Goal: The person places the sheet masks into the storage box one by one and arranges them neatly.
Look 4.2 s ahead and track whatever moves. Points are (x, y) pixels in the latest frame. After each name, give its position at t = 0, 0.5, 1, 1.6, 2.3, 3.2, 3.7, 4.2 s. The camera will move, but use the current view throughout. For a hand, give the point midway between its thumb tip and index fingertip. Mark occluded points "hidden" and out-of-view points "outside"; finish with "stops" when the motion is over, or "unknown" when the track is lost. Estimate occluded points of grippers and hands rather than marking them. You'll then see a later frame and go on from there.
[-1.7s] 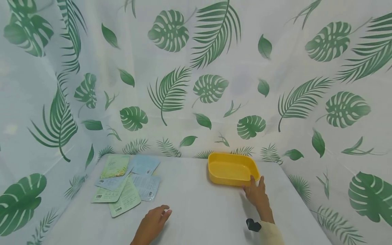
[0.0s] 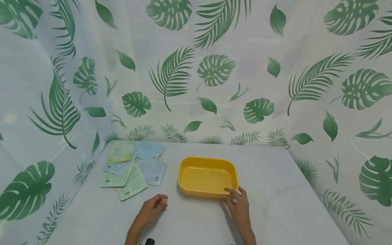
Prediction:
pale green sheet mask packet, text side up: (132, 182) (132, 182) (134, 180) (135, 179) (137, 182) (143, 184) (157, 179) (173, 183)
left hand: (175, 198) (157, 189) (149, 187) (142, 188) (136, 190) (136, 183) (149, 176) (170, 177)
right hand: (230, 191) (236, 184) stops

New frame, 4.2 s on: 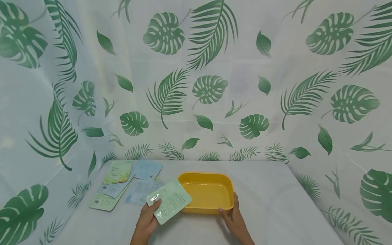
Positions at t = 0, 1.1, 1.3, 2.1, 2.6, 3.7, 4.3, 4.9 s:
pale green sheet mask packet, text side up: (169, 201) (182, 194) (185, 194) (192, 192) (195, 192) (203, 195) (206, 196) (208, 197)
left hand: (166, 195) (180, 190) (181, 190) (186, 189) (190, 190) (197, 196) (198, 195) (202, 194)

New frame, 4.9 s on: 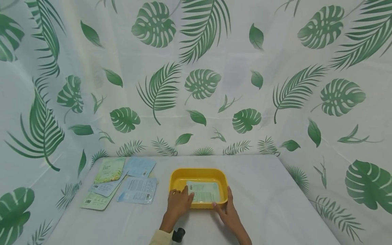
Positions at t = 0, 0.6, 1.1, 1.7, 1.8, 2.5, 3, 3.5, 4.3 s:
left hand: (197, 190) (198, 190) (199, 191) (199, 191) (199, 191) (199, 192) (200, 195) (194, 199) (176, 196)

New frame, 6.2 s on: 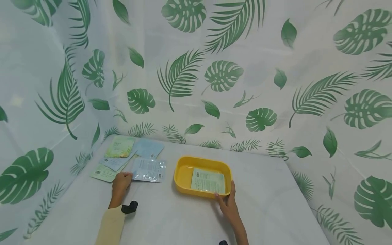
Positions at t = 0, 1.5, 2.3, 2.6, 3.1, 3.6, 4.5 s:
light blue sheet mask packet: (148, 170) (161, 167) (179, 173) (183, 172) (191, 174) (194, 175) (204, 180)
left hand: (137, 176) (157, 170) (173, 170) (177, 169) (185, 171) (189, 172) (196, 180)

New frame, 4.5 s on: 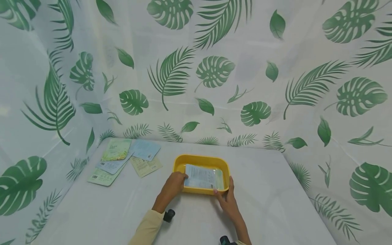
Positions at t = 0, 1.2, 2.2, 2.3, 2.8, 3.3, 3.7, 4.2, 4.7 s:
left hand: (193, 178) (200, 181) (203, 183) (204, 185) (204, 189) (204, 188) (204, 188) (203, 182) (159, 171)

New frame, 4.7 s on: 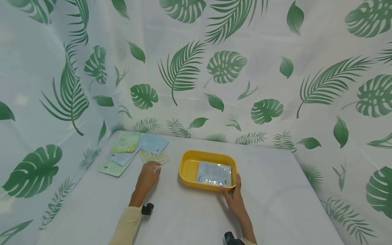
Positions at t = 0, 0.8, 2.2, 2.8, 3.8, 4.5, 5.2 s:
green sheet mask packet with yellow flowers: (113, 167) (112, 167) (127, 171) (126, 167) (173, 162) (191, 166) (202, 169)
left hand: (167, 166) (134, 174) (121, 172) (127, 169) (168, 158) (187, 155) (199, 165)

